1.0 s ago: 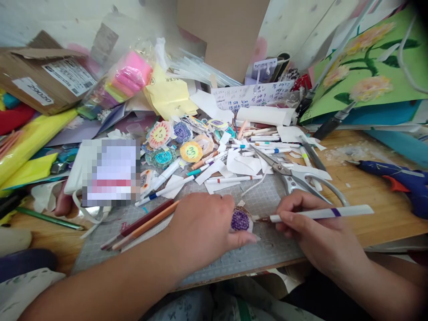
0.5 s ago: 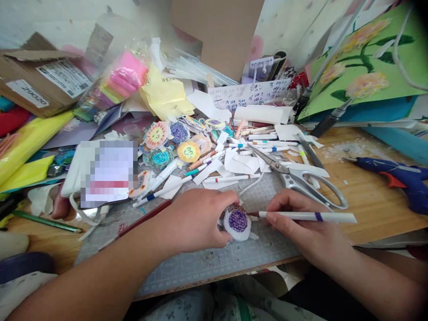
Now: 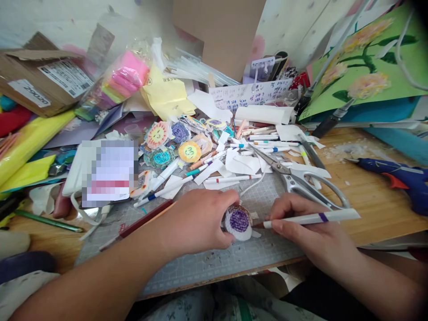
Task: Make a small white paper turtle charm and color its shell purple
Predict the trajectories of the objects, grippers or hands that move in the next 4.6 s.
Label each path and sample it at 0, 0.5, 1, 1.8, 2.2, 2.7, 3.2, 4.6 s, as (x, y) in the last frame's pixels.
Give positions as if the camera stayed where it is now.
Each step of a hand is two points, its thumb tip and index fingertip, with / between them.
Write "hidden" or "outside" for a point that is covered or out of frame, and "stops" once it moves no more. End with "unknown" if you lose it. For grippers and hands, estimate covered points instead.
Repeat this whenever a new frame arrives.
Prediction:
white marker with purple band: (309, 219) (312, 224) (313, 223) (314, 223) (312, 230) (315, 245) (319, 250) (316, 251)
right hand: (270, 214)/(274, 224) (271, 220)/(274, 228) (272, 218)/(275, 228) (274, 218)/(277, 227) (274, 226)/(274, 233) (273, 230)/(273, 237) (276, 231)/(276, 238) (272, 233)/(274, 242)

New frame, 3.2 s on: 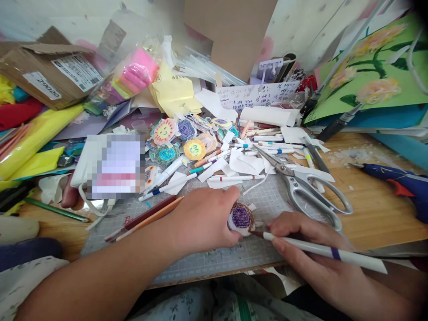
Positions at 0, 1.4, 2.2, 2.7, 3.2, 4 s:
white marker with purple band: (320, 251) (318, 251) (320, 247) (328, 240) (329, 240) (322, 227)
right hand: (278, 230)/(278, 237) (275, 232)/(275, 241) (276, 234)/(275, 241) (280, 229)/(280, 238) (280, 229)/(280, 239) (279, 216)/(280, 223)

